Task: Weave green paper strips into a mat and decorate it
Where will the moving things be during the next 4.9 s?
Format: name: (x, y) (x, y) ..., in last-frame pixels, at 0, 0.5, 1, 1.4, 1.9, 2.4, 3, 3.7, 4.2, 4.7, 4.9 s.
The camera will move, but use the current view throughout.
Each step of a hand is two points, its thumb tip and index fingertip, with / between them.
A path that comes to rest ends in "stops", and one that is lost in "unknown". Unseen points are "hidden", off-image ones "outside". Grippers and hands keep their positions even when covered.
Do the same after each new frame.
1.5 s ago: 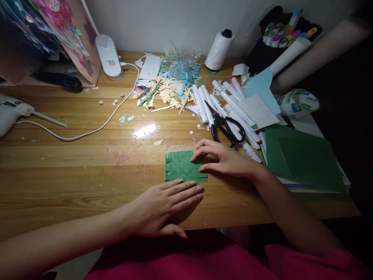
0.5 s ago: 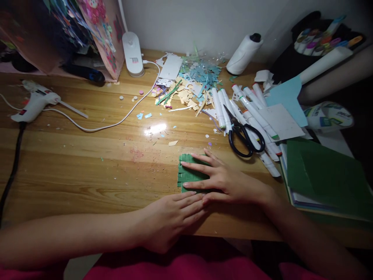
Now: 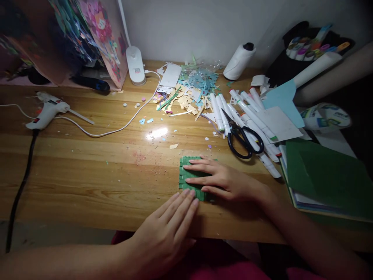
green paper sheet: (326, 173) (326, 173) (326, 173) (326, 173) (326, 173) (326, 173) (315, 164) (167, 143) (180, 147) (180, 147) (177, 148)
left hand: (191, 234)/(200, 205) (189, 232)/(193, 205) (128, 185)/(135, 169) (36, 134)/(37, 125) (42, 129)/(45, 125) (172, 150)/(173, 147) (153, 117)/(152, 113) (165, 132)/(181, 131) (173, 150)/(180, 152) (158, 133)/(179, 141) (172, 151)/(177, 142)
right hand: (203, 190)/(187, 183) (201, 194)/(188, 183) (212, 196)/(199, 197) (213, 176)/(198, 179) (207, 173)/(196, 175) (208, 181)/(195, 170) (298, 161)/(327, 149) (195, 162)/(168, 141) (191, 143)/(197, 125) (203, 147)/(196, 144) (204, 152)/(190, 147)

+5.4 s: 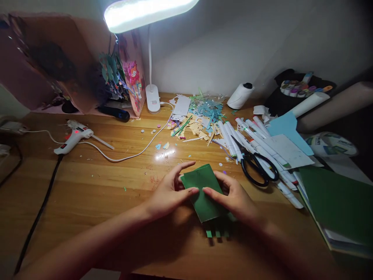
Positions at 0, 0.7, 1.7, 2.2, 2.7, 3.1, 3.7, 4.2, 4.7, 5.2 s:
green paper sheet: (204, 192) (208, 196) (206, 197) (205, 197) (205, 192) (206, 189) (201, 181) (204, 178) (202, 173) (201, 168)
left hand: (202, 189)/(196, 165) (205, 190)/(204, 196) (204, 190)/(199, 195) (204, 190)/(196, 195) (203, 183)/(195, 191) (209, 194)/(203, 204) (201, 187)/(201, 193) (204, 190)/(203, 195) (203, 183)/(199, 189) (202, 180)/(199, 182)
right hand: (203, 188)/(200, 178) (208, 179)/(204, 180) (209, 175)/(207, 184) (213, 169)/(217, 187) (210, 171)/(219, 188) (212, 171)/(223, 187) (209, 176)/(218, 194) (210, 175)/(223, 194) (208, 177)/(211, 198) (208, 182)/(218, 201)

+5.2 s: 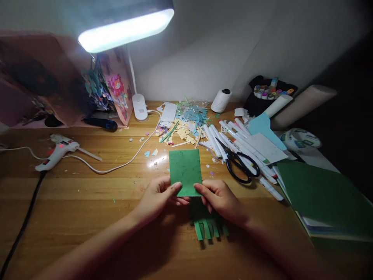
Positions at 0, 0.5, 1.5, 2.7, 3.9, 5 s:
green paper sheet: (185, 173) (182, 220) (182, 209) (177, 205) (186, 203) (190, 209)
left hand: (186, 184)/(186, 186) (183, 189)/(181, 195) (176, 176)/(176, 185) (175, 174)/(170, 181) (177, 184)/(176, 189) (183, 190)/(184, 196)
right hand: (194, 185)/(205, 203) (188, 208)/(208, 220) (190, 195)/(206, 208) (185, 190)/(192, 194) (196, 185)/(197, 190) (192, 189)/(194, 193)

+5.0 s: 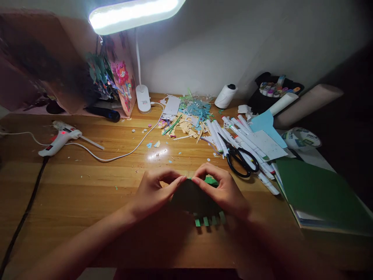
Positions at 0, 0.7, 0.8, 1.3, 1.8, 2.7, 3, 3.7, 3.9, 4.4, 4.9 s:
green paper sheet: (191, 198) (185, 182) (184, 182) (186, 166) (178, 173) (182, 177) (183, 177) (184, 178) (184, 178) (188, 175) (190, 178)
left hand: (185, 179)/(185, 185) (174, 162)/(171, 167) (174, 162)/(171, 167) (181, 171)/(178, 171) (182, 173)/(171, 154) (165, 168)/(174, 160) (166, 170)/(174, 159) (168, 169)/(175, 159) (167, 169)/(175, 159) (173, 179)/(175, 160) (173, 179)/(175, 160)
right hand: (194, 179)/(196, 183) (203, 169)/(206, 173) (204, 169)/(206, 173) (207, 160)/(208, 165) (188, 194)/(185, 169) (193, 165)/(195, 156) (193, 162)/(194, 157) (193, 167)/(192, 162) (195, 168)/(194, 163) (193, 169)/(191, 171) (194, 176)/(191, 177)

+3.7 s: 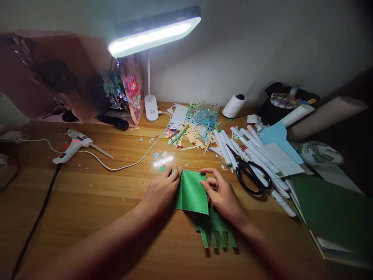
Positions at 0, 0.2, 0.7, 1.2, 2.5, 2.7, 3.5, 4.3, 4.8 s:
green paper sheet: (191, 191) (191, 192) (195, 189) (198, 192) (199, 189) (201, 195) (207, 190) (199, 190) (207, 215)
green paper square: hidden hidden (170, 182) (172, 184) (171, 181) (171, 181) (163, 166) (152, 162) (152, 162)
white card with drawing: (281, 159) (281, 159) (281, 159) (281, 159) (281, 159) (281, 159) (281, 159) (287, 146) (201, 185)
left hand: (174, 180)/(182, 170) (174, 181)/(182, 170) (180, 192)/(182, 172) (180, 191)/(182, 171) (191, 192)/(188, 199) (195, 200)/(192, 206) (158, 159)/(156, 161) (189, 211)/(196, 184) (196, 228)/(204, 214)
right hand: (201, 180)/(199, 174) (203, 182)/(202, 176) (201, 183)/(199, 184) (201, 190)/(199, 191) (206, 196)/(204, 194) (210, 193)/(205, 187) (213, 175)/(211, 166) (286, 153)/(290, 154) (210, 192)/(206, 193)

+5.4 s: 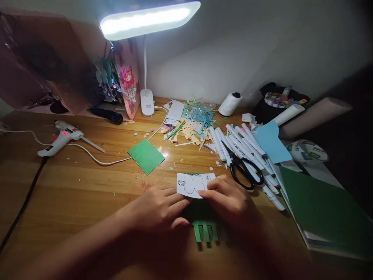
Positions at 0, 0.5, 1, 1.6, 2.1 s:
green paper sheet: (198, 208) (195, 198) (196, 193) stops
white card with drawing: (195, 185) (196, 199) (194, 196) stops
left hand: (189, 226)/(189, 208) (191, 221)/(200, 201) (188, 212)/(190, 189) (188, 212)/(191, 189) (184, 210)/(191, 189)
right hand: (208, 193)/(200, 195) (205, 188)/(201, 196) (203, 186)/(200, 191) (203, 187)/(200, 191) (221, 175)/(211, 177)

